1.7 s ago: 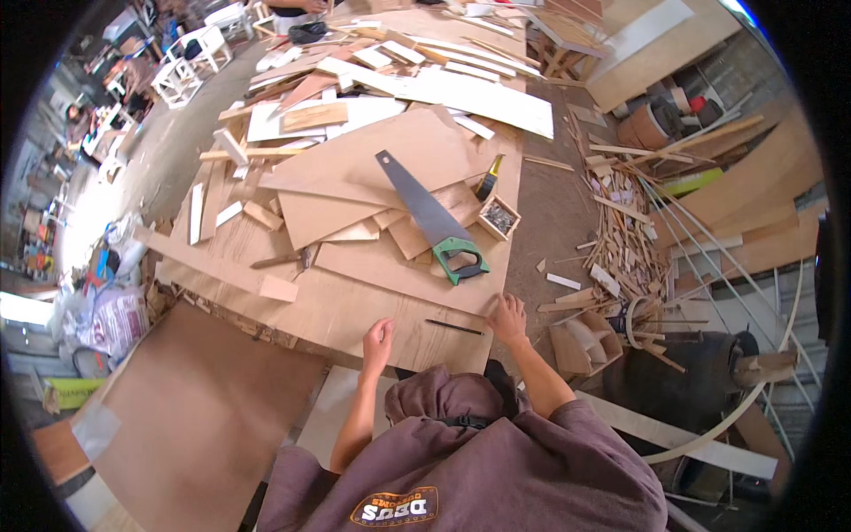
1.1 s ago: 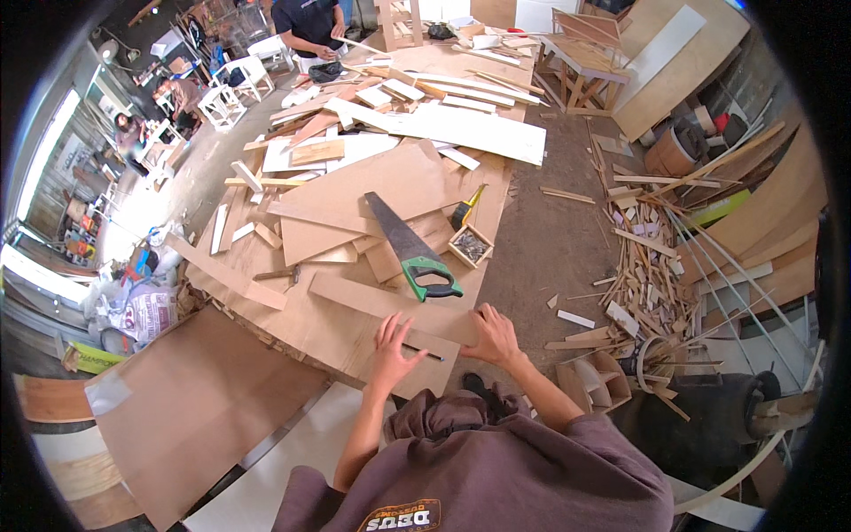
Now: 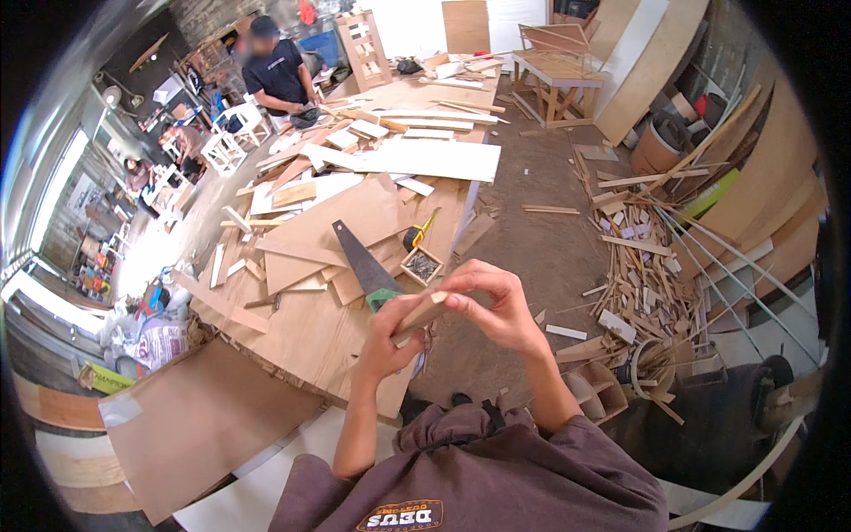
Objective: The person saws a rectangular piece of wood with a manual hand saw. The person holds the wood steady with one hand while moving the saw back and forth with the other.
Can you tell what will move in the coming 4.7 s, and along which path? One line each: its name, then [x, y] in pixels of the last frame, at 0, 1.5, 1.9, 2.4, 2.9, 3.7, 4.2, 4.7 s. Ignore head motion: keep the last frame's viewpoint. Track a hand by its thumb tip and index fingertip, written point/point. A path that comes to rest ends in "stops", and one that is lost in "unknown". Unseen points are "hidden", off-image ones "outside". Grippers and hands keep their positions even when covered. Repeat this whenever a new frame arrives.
long rectangular wooden board: [407, 327] [419, 336] [432, 335] [431, 335] [413, 336] [415, 343] [415, 329] [392, 319]
left hand: [423, 336]/[424, 294] [461, 300]/[465, 293] [473, 290]/[479, 284] [476, 292]/[474, 263] [464, 293]/[463, 271] [473, 305]/[472, 276] [471, 322]/[442, 266] [394, 337]/[392, 295]
right hand: [447, 304]/[440, 291] [481, 307]/[488, 311] [505, 307]/[500, 304] [494, 311]/[488, 307] [498, 305]/[496, 302] [494, 326]/[500, 324] [493, 308]/[491, 302] [531, 297]/[537, 286]

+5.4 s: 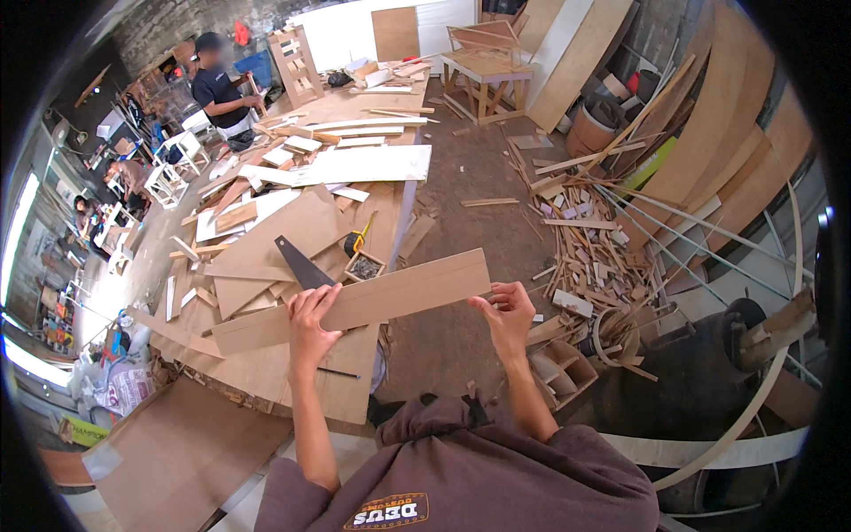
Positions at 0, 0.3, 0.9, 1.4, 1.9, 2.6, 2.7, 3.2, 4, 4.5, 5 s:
long rectangular wooden board: [352, 305] [352, 306] [412, 319] [414, 313] [385, 303] [376, 316] [362, 331] [308, 388] [333, 358] [348, 362] [351, 361]
hand saw with green handle: [311, 277] [311, 277] [311, 277] [311, 277] [311, 277] [311, 277] [311, 277] [311, 277] [357, 273] [400, 342] [396, 339]
left hand: [340, 330]/[339, 287] [341, 329]/[344, 285] [356, 340]/[353, 299] [351, 332]/[324, 297] [345, 297]/[342, 287] [298, 332]/[300, 328] [283, 350]/[284, 349] [315, 404]/[309, 375] [339, 377]/[338, 345] [397, 362]/[401, 346] [401, 359]/[407, 353]
right hand: [472, 298]/[492, 289] [478, 305]/[512, 270] [485, 327]/[475, 291] [450, 332]/[440, 293] [402, 345]/[418, 292] [432, 333]/[417, 287] [428, 338]/[417, 297] [337, 381]/[334, 352] [386, 371]/[389, 370] [406, 388]/[414, 391] [384, 381]/[395, 376]

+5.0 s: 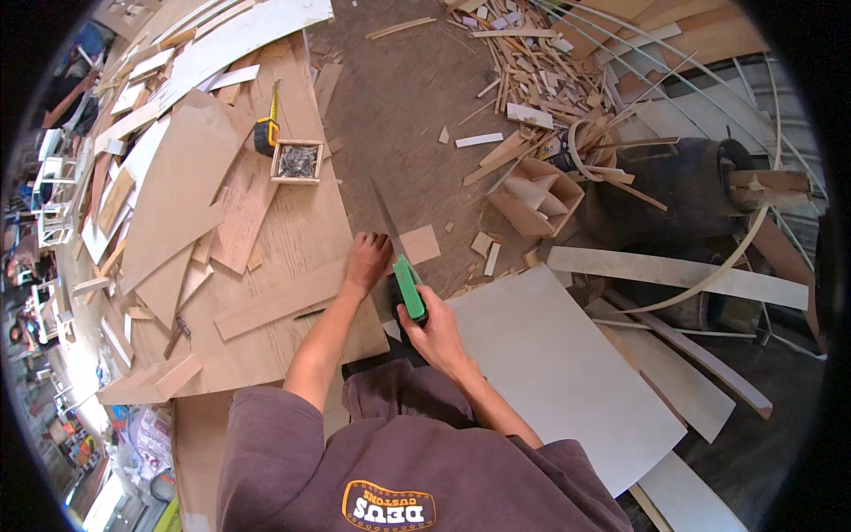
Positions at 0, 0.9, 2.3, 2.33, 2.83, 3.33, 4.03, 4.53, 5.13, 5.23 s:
long rectangular wooden board: [330, 281] [331, 282] [307, 294] [305, 293] [305, 292] [307, 291] [307, 292] [306, 293] [298, 299] [304, 295]
hand saw with green handle: [398, 250] [417, 266] [371, 291] [369, 289] [353, 273] [343, 261] [351, 278] [361, 272] [347, 248] [339, 226]
left hand: [387, 249]/[390, 239] [402, 267]/[400, 242] [373, 273]/[372, 251] [372, 272]/[371, 249] [375, 287]/[372, 250] [377, 287]/[372, 252] [373, 288]/[367, 255] [376, 286]/[361, 248] [379, 287]/[366, 255] [383, 286]/[371, 254]
right hand: [402, 307]/[410, 292] [417, 312]/[433, 306] [371, 328]/[390, 327] [370, 323]/[387, 323] [360, 310]/[378, 314] [349, 306]/[372, 309] [353, 323]/[373, 327] [366, 305]/[380, 304] [364, 256]/[377, 262] [360, 244]/[374, 247]

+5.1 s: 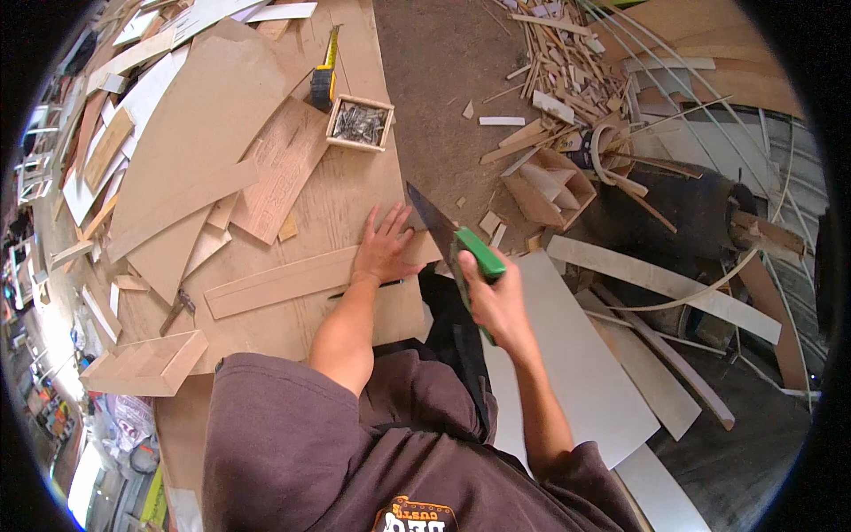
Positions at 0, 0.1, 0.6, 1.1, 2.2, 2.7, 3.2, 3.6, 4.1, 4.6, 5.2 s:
hand saw with green handle: [449, 243] [434, 214] [449, 241] [433, 236] [448, 259] [460, 272] [441, 221] [454, 254] [439, 232] [435, 225] [455, 256]
right hand: [449, 248]/[454, 253] [442, 233]/[449, 236] [455, 252]/[458, 253] [437, 273]/[444, 273] [450, 285]/[452, 288] [461, 306]/[463, 308] [445, 268]/[447, 269] [457, 293]/[463, 299] [440, 274]/[447, 277] [446, 247]/[450, 257] [463, 282]/[463, 283]

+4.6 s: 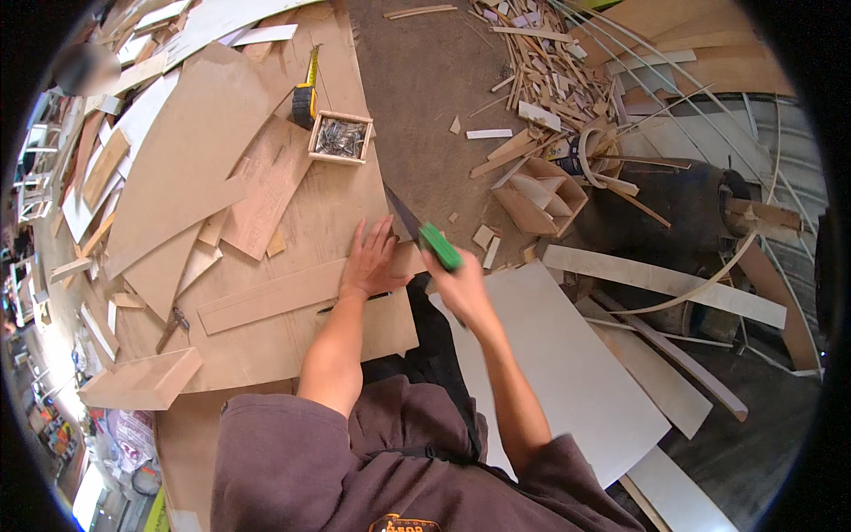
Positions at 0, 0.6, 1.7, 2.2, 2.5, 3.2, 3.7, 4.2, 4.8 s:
hand saw with green handle: [418, 233] [438, 262] [417, 228] [441, 261] [414, 217] [418, 224] [449, 283] [418, 223] [424, 218]
right hand: [429, 254]/[434, 264] [447, 286]/[449, 289] [431, 244]/[434, 250] [460, 295]/[463, 303] [420, 205]/[427, 218] [426, 219]/[433, 232] [461, 305]/[462, 310] [419, 253]/[424, 261] [424, 230]/[430, 242]

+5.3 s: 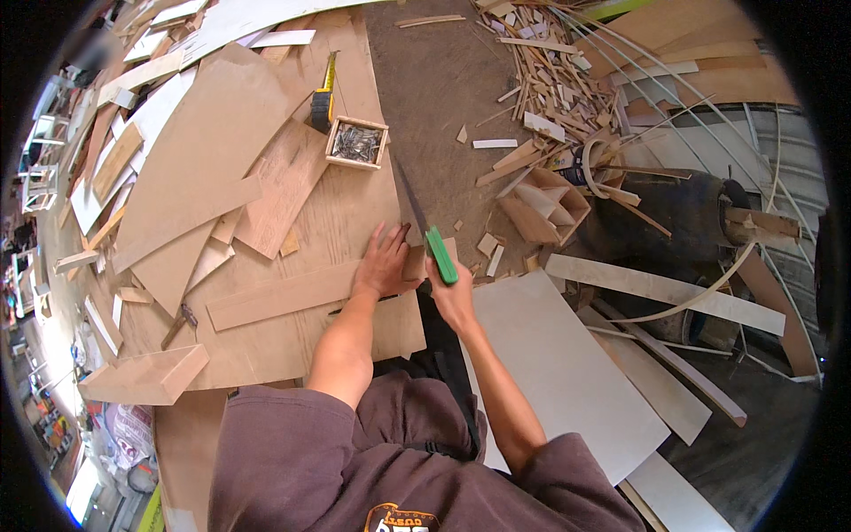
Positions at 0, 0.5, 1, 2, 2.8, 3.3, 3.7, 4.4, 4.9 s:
hand saw with green handle: [424, 227] [449, 268] [417, 228] [449, 259] [427, 224] [447, 238] [441, 251] [433, 246] [413, 229]
right hand: [429, 259]/[433, 268] [457, 281]/[459, 292] [411, 210]/[419, 223] [457, 260]/[463, 276] [435, 239]/[438, 254] [462, 248]/[459, 263] [453, 267]/[450, 282] [439, 244]/[440, 258] [404, 200]/[411, 216]

